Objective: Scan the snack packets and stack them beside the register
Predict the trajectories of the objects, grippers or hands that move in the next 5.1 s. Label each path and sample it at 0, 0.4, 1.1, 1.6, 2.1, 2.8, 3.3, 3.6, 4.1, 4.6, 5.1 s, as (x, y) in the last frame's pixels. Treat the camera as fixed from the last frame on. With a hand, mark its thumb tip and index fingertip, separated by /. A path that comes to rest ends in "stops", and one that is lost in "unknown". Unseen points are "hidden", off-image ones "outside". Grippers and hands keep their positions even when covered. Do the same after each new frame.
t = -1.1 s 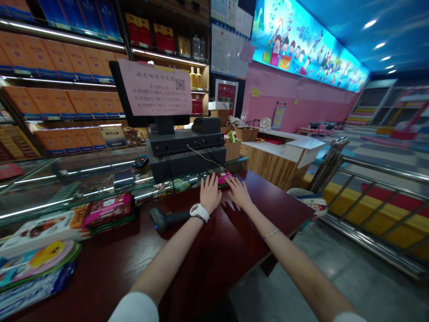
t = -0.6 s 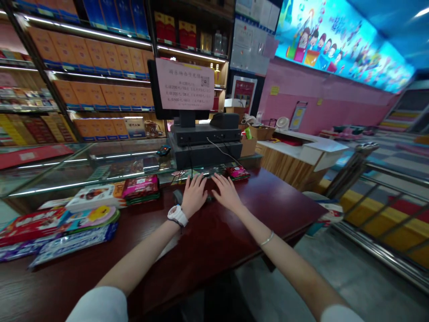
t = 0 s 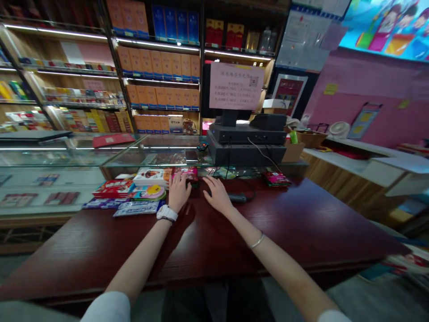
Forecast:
pink snack packet: (186, 174) (186, 174) (185, 174) (186, 175) (185, 171) (204, 175) (206, 184) (206, 183) (202, 183) (200, 189) (203, 192)
left hand: (188, 183)/(188, 174) (175, 186)/(173, 177) (179, 185)/(175, 178) (180, 187)/(178, 183) (181, 184)/(180, 181) (195, 189)/(197, 186) (195, 190)/(197, 187) (195, 189)/(197, 186) (192, 183)/(193, 181) (196, 189)/(193, 175) (195, 200)/(202, 186)
right hand: (205, 191)/(202, 179) (192, 184)/(192, 171) (191, 186)/(192, 176) (193, 185)/(192, 179) (195, 183)/(192, 176) (214, 186)/(210, 182) (215, 187)/(211, 184) (215, 187)/(211, 184) (208, 191)/(207, 176) (207, 197)/(203, 184) (208, 199)/(204, 188)

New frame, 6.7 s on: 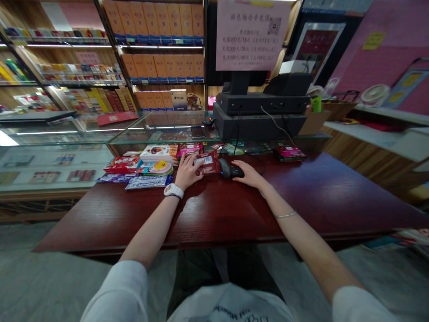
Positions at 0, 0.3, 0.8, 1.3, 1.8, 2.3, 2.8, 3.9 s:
dark gray barcode scanner: (231, 170) (231, 170) (232, 166) (228, 161) (224, 167) (223, 167) (223, 167) (240, 165)
right hand: (233, 178)/(231, 163) (234, 177)/(230, 165) (238, 172)/(231, 162) (237, 170)/(231, 158) (232, 174)/(226, 162) (231, 174)/(225, 162) (230, 174)/(225, 162) (245, 171)/(239, 159)

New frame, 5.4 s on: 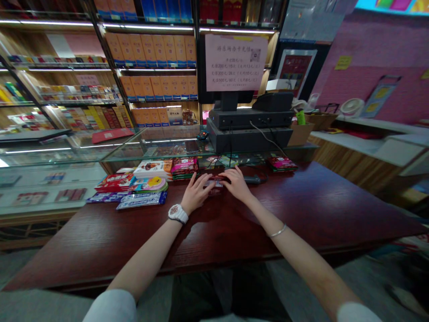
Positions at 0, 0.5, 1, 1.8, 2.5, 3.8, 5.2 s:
pink snack packet: (214, 183) (208, 176) (206, 171) (209, 173) (208, 167) (280, 159) (283, 158)
left hand: (206, 192)/(216, 183) (198, 180)/(203, 172) (193, 180)/(198, 177) (196, 180)/(199, 173) (198, 181)/(200, 173) (272, 176)/(279, 166) (283, 174)/(286, 165)
right hand: (221, 180)/(218, 176) (215, 176)/(213, 174) (218, 178)/(211, 172) (221, 177)/(213, 170) (216, 179)/(216, 170) (292, 168)/(287, 162) (293, 170)/(287, 166)

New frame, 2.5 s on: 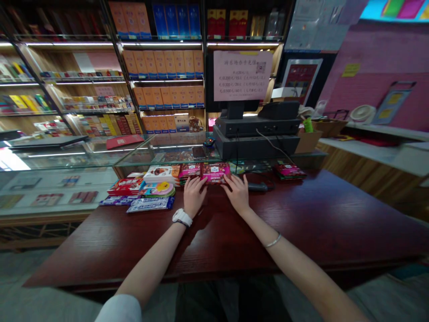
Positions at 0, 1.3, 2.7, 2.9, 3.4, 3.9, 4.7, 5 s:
pink snack packet: (215, 173) (287, 166) (290, 165) stops
left hand: (205, 186)/(207, 178) (279, 183)/(287, 173) (291, 181)/(294, 173) (288, 184)/(292, 173) (288, 186)/(292, 174) (281, 185)/(286, 170) (213, 184)/(214, 172) (194, 182)/(192, 171)
right hand: (222, 185)/(222, 176) (300, 176)/(295, 170) (301, 177)/(295, 173) (301, 178)/(294, 173) (301, 182)/(295, 171) (295, 182)/(289, 166) (227, 184)/(221, 171) (209, 183)/(203, 172)

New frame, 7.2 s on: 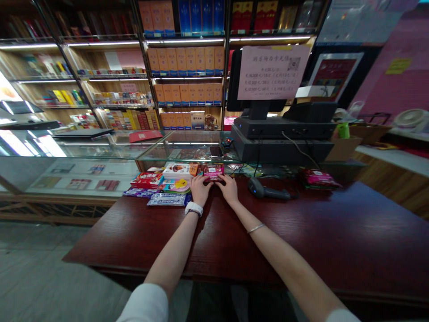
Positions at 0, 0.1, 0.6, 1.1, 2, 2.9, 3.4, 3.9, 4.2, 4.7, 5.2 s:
pink snack packet: (213, 171) (214, 170) (228, 172) (230, 173) (232, 179) (236, 183) (233, 184) (231, 185) (232, 186) (230, 182) (230, 183)
left hand: (210, 182)/(209, 177) (211, 181)/(210, 176) (224, 184)/(222, 179) (225, 185)/(223, 181) (225, 183)/(226, 177) (225, 194)/(234, 176) (224, 194)/(230, 180) (225, 195)/(228, 187) (225, 195)/(228, 188) (224, 192)/(225, 185) (224, 192)/(225, 185)
right hand: (218, 181)/(217, 175) (219, 180)/(218, 173) (237, 184)/(234, 176) (243, 186)/(238, 177) (245, 183)/(241, 178) (243, 181)/(241, 180) (237, 189)/(234, 177) (239, 194)/(233, 186) (239, 195)/(234, 188) (253, 186)/(252, 174) (262, 197)/(264, 178)

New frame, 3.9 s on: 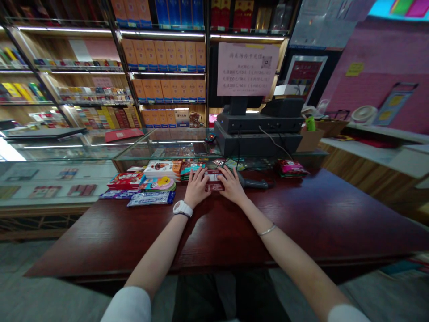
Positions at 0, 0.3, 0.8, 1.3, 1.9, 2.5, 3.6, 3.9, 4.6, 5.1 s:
pink snack packet: (214, 180) (214, 180) (213, 176) (213, 177) (213, 177) (210, 175) (206, 175) (206, 175) (207, 176) (211, 176)
dark gray barcode scanner: (249, 183) (249, 183) (249, 183) (245, 181) (244, 183) (242, 173) (232, 178) (232, 179) (236, 177) (247, 178)
right hand: (221, 188)/(216, 180) (222, 188)/(217, 182) (233, 178)/(232, 167) (243, 189)/(245, 171) (245, 187)/(241, 176) (243, 181)/(245, 165) (237, 186)/(234, 170) (236, 187)/(234, 170) (239, 185)/(238, 168) (247, 184)/(243, 168)

